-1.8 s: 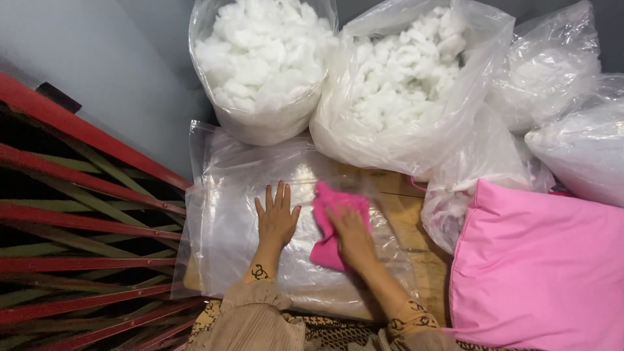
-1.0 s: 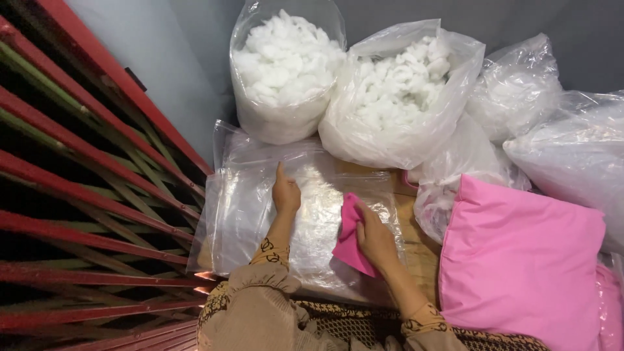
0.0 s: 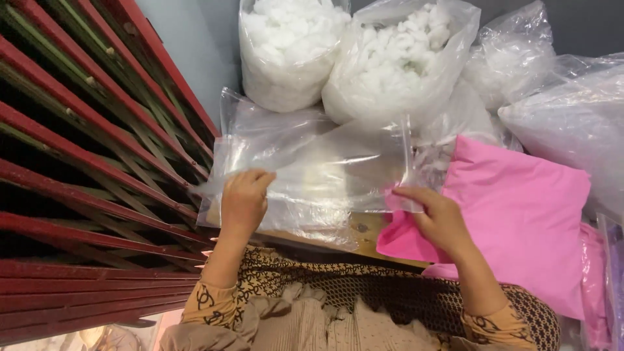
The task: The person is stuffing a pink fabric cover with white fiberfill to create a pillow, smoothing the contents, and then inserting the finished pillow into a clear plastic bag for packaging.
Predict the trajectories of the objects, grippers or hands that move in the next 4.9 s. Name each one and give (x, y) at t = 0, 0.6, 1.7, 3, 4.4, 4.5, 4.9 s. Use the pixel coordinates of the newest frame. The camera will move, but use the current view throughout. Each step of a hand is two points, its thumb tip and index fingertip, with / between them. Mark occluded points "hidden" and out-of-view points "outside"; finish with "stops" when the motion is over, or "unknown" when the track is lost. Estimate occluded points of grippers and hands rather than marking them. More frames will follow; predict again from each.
small bright pink cloth: (407, 234) (427, 193) (372, 162) (331, 206) (375, 162) (360, 162) (347, 194)
clear plastic bag: (317, 177) (316, 194) (326, 188) (332, 189) (331, 183) (331, 183) (332, 193)
left hand: (259, 185)/(274, 177) (304, 220)/(298, 187) (313, 216)/(305, 182) (314, 240)/(310, 204) (327, 204)/(310, 171) (326, 205)/(311, 170) (322, 207)/(308, 176)
right hand: (415, 212)/(394, 193) (435, 177)/(450, 156) (378, 179)/(376, 164) (335, 222)/(335, 204) (359, 149)/(363, 139) (343, 163)/(342, 146) (325, 201)/(325, 182)

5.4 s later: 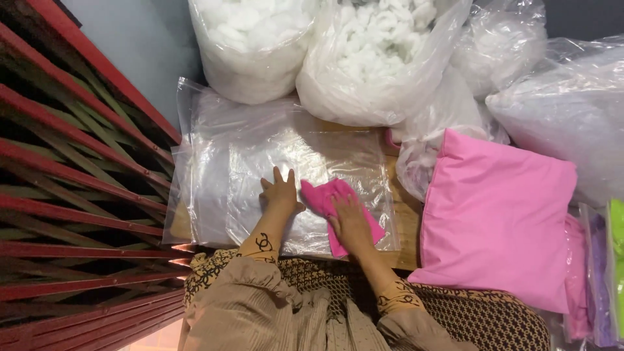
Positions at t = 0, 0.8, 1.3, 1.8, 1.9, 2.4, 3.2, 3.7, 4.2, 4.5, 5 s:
small bright pink cloth: (341, 213) (391, 202) (368, 216) (351, 183) (366, 177) (355, 161) (370, 205) (376, 250) (341, 265) (342, 226) (366, 187)
clear plastic bag: (310, 191) (325, 214) (322, 225) (322, 225) (324, 225) (325, 225) (318, 220) (320, 205) (325, 206) (330, 220) (292, 200)
left hand: (301, 208)/(289, 172) (343, 244)/(334, 206) (304, 227)/(280, 195) (300, 223)/(268, 195) (301, 223)/(269, 195) (302, 222)/(269, 194) (265, 192)/(248, 182) (270, 154)/(280, 136) (326, 159)/(330, 140) (300, 220)/(282, 204) (273, 191)/(256, 176)
right hand: (325, 216)/(329, 193) (396, 206)/(392, 196) (362, 222)/(371, 219) (340, 183)/(346, 170) (356, 170)/(365, 162) (347, 155)/(351, 155) (366, 202)/(372, 192) (372, 247)/(373, 230) (343, 255)/(340, 243) (343, 224)/(348, 211) (349, 189)/(349, 176)

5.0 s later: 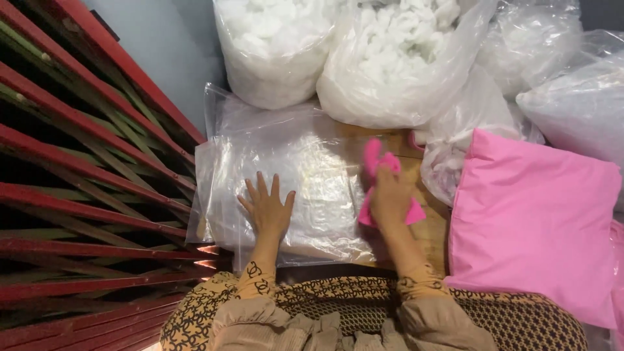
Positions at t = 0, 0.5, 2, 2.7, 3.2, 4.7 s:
small bright pink cloth: (387, 187) (356, 160) (347, 197) (346, 226) (350, 223) (339, 231)
left hand: (293, 191)/(276, 177) (293, 190)/(278, 176) (291, 188)/(276, 174) (288, 186)/(273, 172) (313, 218)/(300, 199) (290, 239)/(289, 216)
right hand: (369, 190)/(370, 176) (352, 164)/(351, 153) (343, 207)/(344, 188) (348, 234)/(343, 214) (344, 231)/(340, 210) (340, 240)/(331, 218)

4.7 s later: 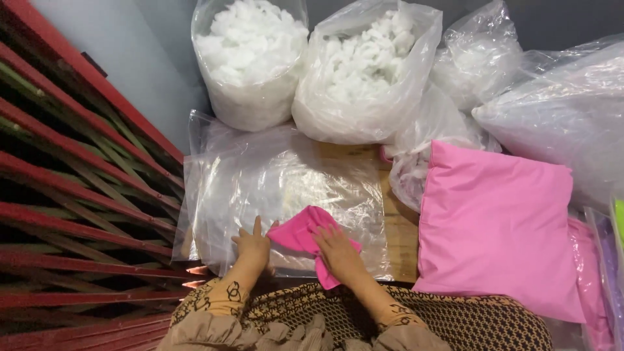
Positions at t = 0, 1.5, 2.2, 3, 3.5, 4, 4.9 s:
small bright pink cloth: (315, 241) (345, 172) (332, 200) (385, 224) (349, 223) (337, 225) (309, 197)
clear plastic bag: (300, 216) (301, 209) (293, 200) (292, 204) (287, 204) (306, 208) (311, 221)
left hand: (272, 253)/(271, 231) (290, 231)/(282, 194) (304, 227)/(288, 193) (290, 249)/(293, 205) (303, 222)/(287, 201) (318, 253)/(314, 215) (300, 238)/(278, 204)
right hand: (317, 249)/(307, 229) (343, 191)/(331, 168) (334, 219)/(324, 197) (385, 246)/(381, 227) (365, 231)/(348, 216) (323, 231)/(321, 211) (310, 198)/(300, 182)

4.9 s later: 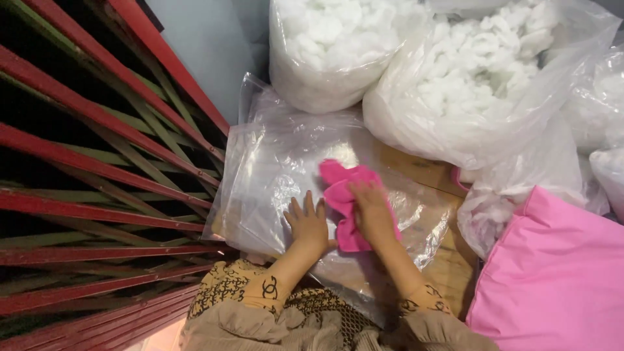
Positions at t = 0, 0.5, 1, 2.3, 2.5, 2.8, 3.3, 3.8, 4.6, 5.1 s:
small bright pink cloth: (356, 204) (304, 195) (349, 213) outside outside (461, 263) (485, 218) (382, 223) (416, 247) (363, 211)
clear plastic bag: (353, 232) (353, 210) (348, 220) (334, 296) (337, 300) (350, 226) (346, 207) (343, 222) (334, 211) (346, 216)
left hand: (337, 248)/(320, 202) (329, 252)/(318, 207) (283, 189)/(276, 172) (300, 174)/(332, 189) (253, 178)/(306, 174) (264, 197)/(258, 173) (277, 211)/(264, 181) (342, 245)/(319, 216) (321, 214)/(310, 190) (307, 226)/(317, 186)
right hand: (356, 204)/(349, 184) (306, 204)/(291, 193) (358, 206)/(349, 187) outside outside (496, 273)/(441, 244) (504, 221)/(510, 198) (376, 242)/(377, 213) (420, 250)/(426, 230) (346, 214)/(343, 194)

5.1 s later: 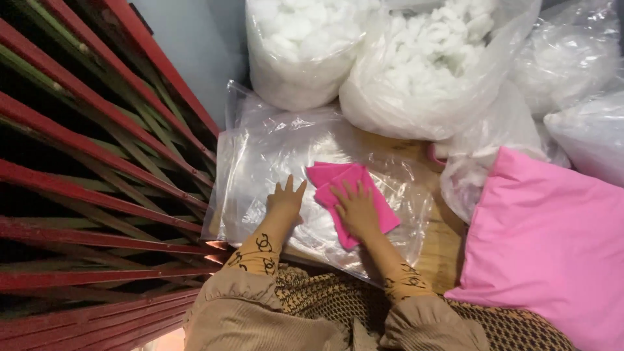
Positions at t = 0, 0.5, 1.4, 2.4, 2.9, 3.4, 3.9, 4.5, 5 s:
small bright pink cloth: (351, 200) (331, 182) (365, 219) (414, 238) (415, 200) (413, 181) (401, 174) (347, 172) (299, 175)
clear plastic bag: (336, 207) (336, 204) (331, 199) (327, 201) (335, 200) (329, 198) (325, 198) (360, 207) (351, 198)
left hand: (300, 221)/(305, 183) (304, 223)/(299, 184) (300, 243)/(297, 196) (327, 237)/(308, 198) (329, 246)/(317, 202) (326, 239)/(320, 203) (338, 228)/(321, 189) (326, 215)/(305, 183) (312, 229)/(293, 196)
right hand: (336, 205)/(330, 186) (321, 191)/(311, 174) (344, 212)/(337, 219) (416, 260)/(412, 221) (410, 211)/(410, 180) (407, 184)/(407, 158) (393, 172)/(395, 150) (348, 178)/(336, 156) (297, 179)/(282, 170)

